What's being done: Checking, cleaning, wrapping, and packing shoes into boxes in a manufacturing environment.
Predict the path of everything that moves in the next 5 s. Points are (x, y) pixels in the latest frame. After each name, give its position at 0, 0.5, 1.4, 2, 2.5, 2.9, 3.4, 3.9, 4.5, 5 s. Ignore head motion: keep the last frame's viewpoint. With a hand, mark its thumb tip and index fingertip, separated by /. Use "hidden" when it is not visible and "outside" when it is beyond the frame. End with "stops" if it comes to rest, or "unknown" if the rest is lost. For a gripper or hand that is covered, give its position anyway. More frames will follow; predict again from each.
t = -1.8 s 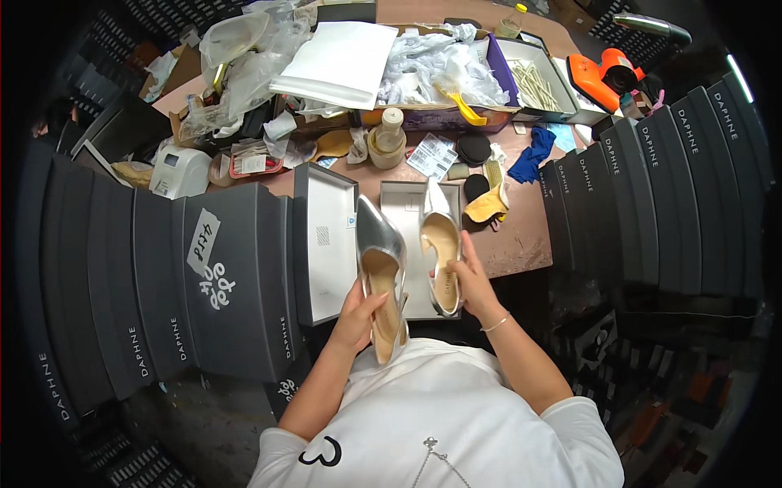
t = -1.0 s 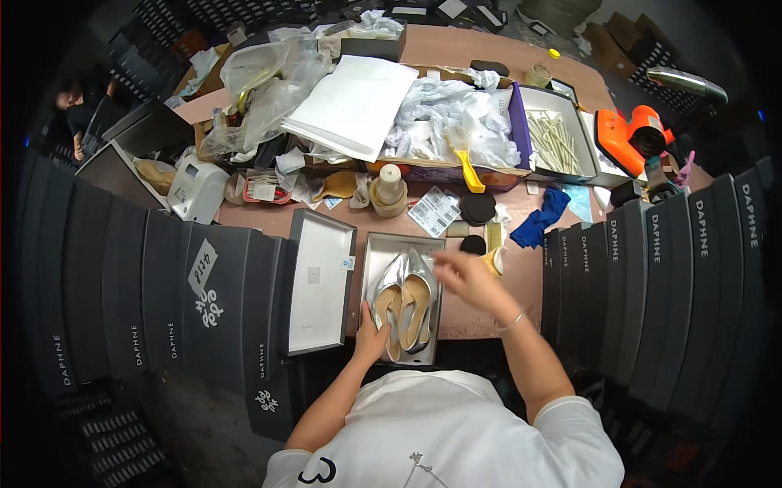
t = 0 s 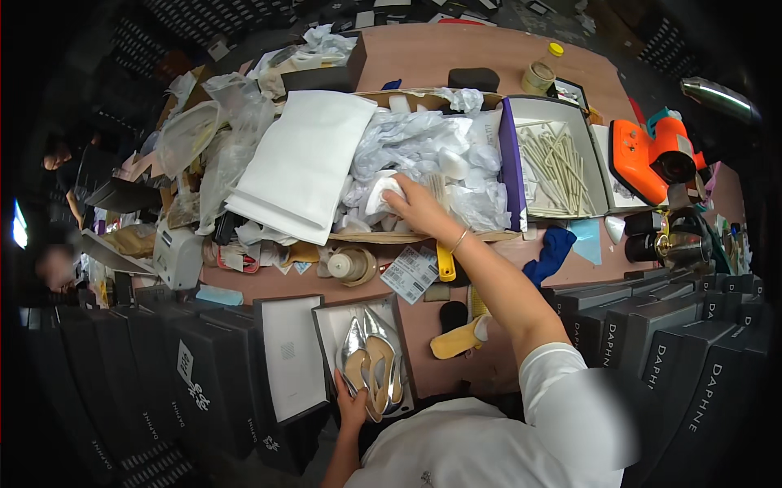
white foam toe insert: hidden hidden hidden hidden hidden hidden (455, 208) (451, 207) (455, 196) (459, 190)
white foam toe insert: (398, 105) (398, 105) (398, 105) (398, 105) hidden hidden hidden hidden hidden (370, 123)
left hand: (364, 389)/(338, 369) (365, 390)/(336, 372) (363, 389)/(336, 372) (363, 387)/(336, 370) (364, 387)/(337, 372) (367, 390)/(339, 373) (354, 396)/(339, 384) (356, 250)/(353, 224) (362, 141)/(366, 131) (371, 130)/(370, 127)
right hand: (384, 197)/(387, 189) (446, 158)/(451, 137) (457, 152)/(466, 138) (428, 207)/(435, 195) (382, 140)/(384, 121) (436, 168)/(445, 164) (444, 156)/(453, 140) (463, 218)/(460, 177) (461, 205)/(466, 172) (464, 203)/(475, 172)

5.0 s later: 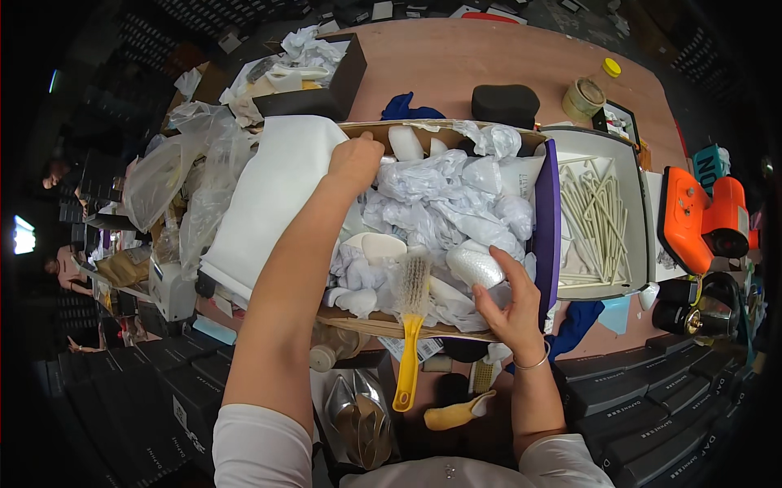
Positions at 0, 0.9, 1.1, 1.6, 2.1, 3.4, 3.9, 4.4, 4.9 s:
white foam toe insert: (474, 265) (502, 288) (473, 359) (424, 413) (425, 408) hidden (454, 253) hidden hidden
white foam toe insert: (370, 156) (343, 382) (343, 411) (363, 435) (365, 448) (390, 365) (391, 358) (390, 368) (384, 432)
white foam toe insert: hidden hidden hidden hidden hidden hidden hidden (492, 294) (382, 426)
left hand: (372, 162)/(371, 157) (309, 367)/(328, 338) (312, 401)/(328, 370) (340, 426)/(351, 400) (352, 429)/(362, 411) (367, 338)/(380, 313) (367, 332)/(379, 306) (370, 343)/(385, 315) (382, 415)/(402, 379)
right hand: (479, 287)/(497, 248) (526, 323)/(531, 269) (498, 398)/(510, 331) (439, 434)/(441, 395) (441, 415)/(435, 387) (449, 268)/(459, 219) (453, 275)/(489, 240) (478, 310)/(508, 248) (408, 437)/(385, 380)

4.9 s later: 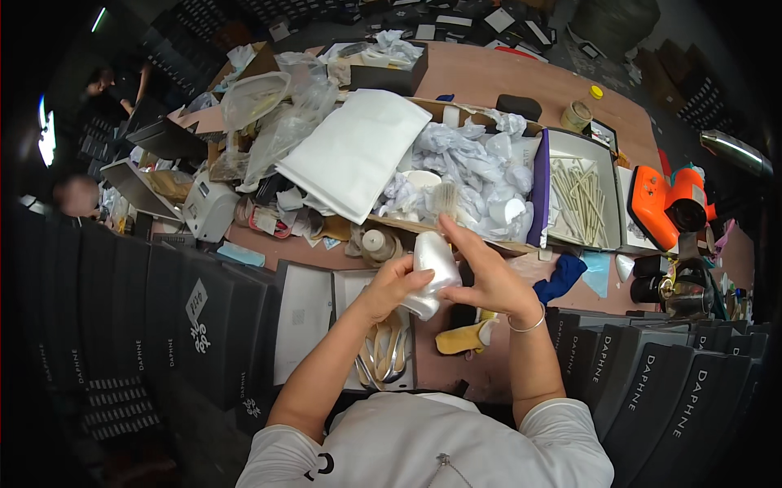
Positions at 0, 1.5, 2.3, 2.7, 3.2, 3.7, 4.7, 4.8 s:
silver slingback shoe: (370, 350) (370, 350) (370, 350) (370, 350) (366, 336) (354, 353) (368, 360) (367, 360)
silver slingback shoe: (395, 344) (364, 353) (324, 387) stops
white foam toe insert: (422, 299) hidden (384, 397) (380, 376) (398, 359) (357, 352) (372, 352) (372, 349)
white foam toe insert: (435, 259) (386, 329) stops
left hand: (426, 274)/(436, 263) (409, 386)/(403, 380) (383, 377)/(380, 369) (357, 355)/(360, 341) (362, 340)/(348, 323) (339, 346)/(354, 332) (363, 362)/(358, 343) (367, 362)/(360, 344)
right hand: (445, 294)/(443, 217) (404, 325)/(399, 318) (392, 324)/(392, 302) (382, 405)/(374, 361) (402, 376)/(397, 342) (368, 370)/(359, 344) (377, 365)/(368, 355) (375, 360)/(368, 340)

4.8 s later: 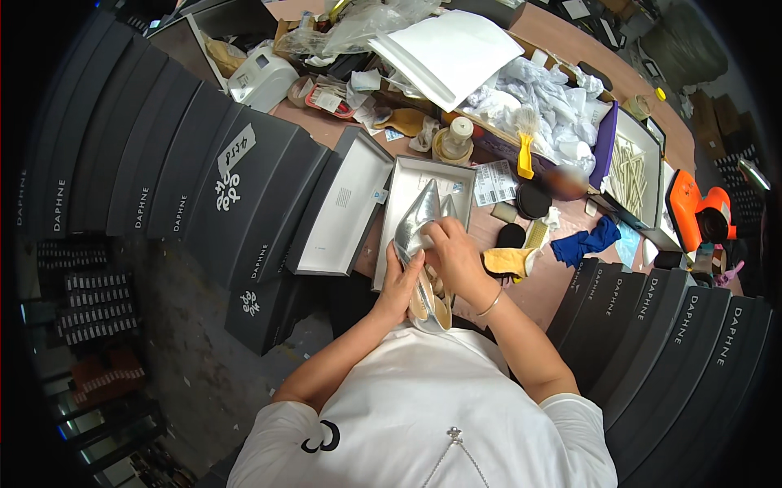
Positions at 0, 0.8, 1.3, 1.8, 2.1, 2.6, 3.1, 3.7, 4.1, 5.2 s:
silver slingback shoe: (420, 251) (408, 247) (408, 252) (406, 258) (407, 254) (408, 242) (407, 233) (415, 244) (409, 223) (422, 234)
silver slingback shoe: (448, 210) (448, 210) (439, 256) (439, 258) (439, 254) (441, 246) (440, 244) (481, 250) (464, 229) (501, 247)
white foam toe insert: (428, 242) (411, 233) hidden hidden hidden (410, 233) (413, 219) (427, 233) (412, 207) hidden
white foam toe insert: (440, 233) (440, 233) hidden hidden hidden (442, 236) (443, 233) (489, 230) (466, 212) hidden
left hand: (419, 254)/(409, 238) (401, 241)/(413, 248) (405, 249)/(410, 224) (406, 247)/(419, 212) (409, 242)/(422, 207) (409, 263)/(401, 253) (396, 263)/(400, 242) (384, 291)/(384, 240) (399, 275)/(386, 231) (385, 279)/(412, 292)
right hand: (426, 255)/(428, 229) (477, 213)/(489, 187) (440, 235)/(439, 217) (438, 232)/(438, 216) (440, 229)/(437, 212) (439, 283)/(452, 258) (428, 269)/(455, 247) (449, 307)/(491, 261) (449, 290)/(482, 247) (491, 280)/(459, 280)

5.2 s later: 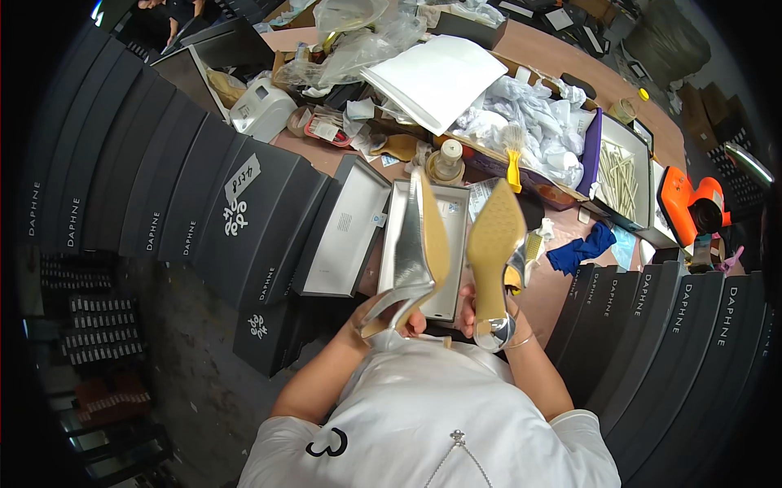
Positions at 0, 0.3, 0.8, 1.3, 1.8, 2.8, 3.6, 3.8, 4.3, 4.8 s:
silver slingback shoe: (418, 253) (424, 272) (408, 274) (428, 271) (429, 267) (385, 229) hidden hidden hidden hidden
silver slingback shoe: (495, 260) (477, 270) (470, 272) (468, 274) (481, 271) (476, 303) stops
white fabric shoe bag: (434, 81) (434, 81) (434, 81) (434, 81) (434, 81) (391, 78) (394, 257) (417, 260) (425, 283) (439, 266)
left hand: (386, 296)/(412, 307) (415, 313)/(433, 327) (416, 304)/(438, 304) (416, 293)/(440, 298) (417, 302)/(437, 307) (413, 252)/(396, 226) (350, 260)/(350, 237) (365, 269)/(343, 244) (364, 257)/(357, 250) (390, 282)/(401, 273)
right hand: (487, 292)/(457, 294) (474, 311)/(437, 310) (462, 300)/(431, 294) (458, 317)/(431, 286) (474, 306)/(450, 290) (421, 114)/(423, 113) (458, 247)/(448, 251) (445, 256)/(443, 257) (462, 276)/(451, 262) (486, 249)/(472, 223)

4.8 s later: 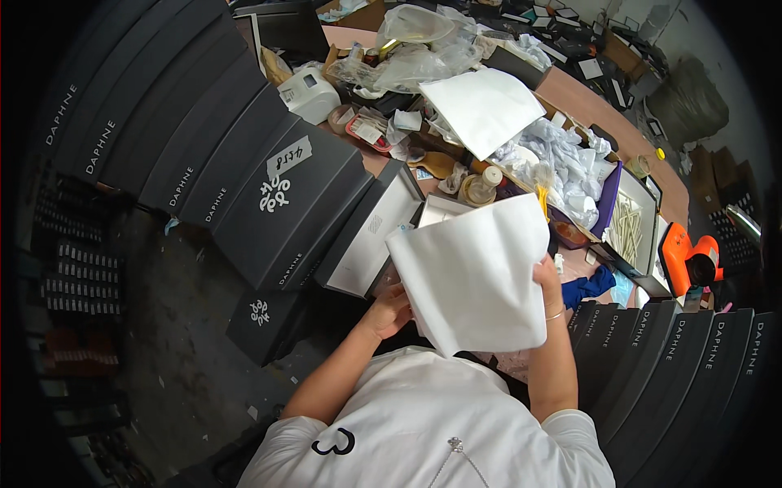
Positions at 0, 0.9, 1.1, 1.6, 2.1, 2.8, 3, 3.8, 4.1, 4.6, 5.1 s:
silver slingback shoe: hidden (457, 246) (457, 246) (487, 305) (608, 347) (493, 331) (428, 321) (375, 294) (436, 267) (428, 268) (431, 244)
white fabric shoe bag: (474, 278) (439, 299) (379, 297) (422, 252) (490, 272) (439, 287) (443, 275) (416, 269) (455, 265) (424, 279) (439, 272)
left hand: (415, 288)/(424, 282) (364, 303)/(368, 286) (317, 256)/(312, 243) (377, 198)/(380, 188) (456, 237)/(464, 224) (452, 276)/(457, 263) (457, 337)/(476, 331) (385, 278)/(404, 277) (415, 324)/(426, 288) (401, 266)/(408, 247) (420, 303)/(429, 287)
right hand: (516, 270)/(503, 245) (400, 331)/(400, 320) (461, 291)/(467, 280) (462, 331)/(468, 308) (558, 355)/(521, 326) (530, 321)/(498, 300) (469, 323)/(464, 290) (382, 327)/(387, 307) (470, 339)/(487, 318) (418, 300)/(437, 273) (463, 151)/(471, 141)

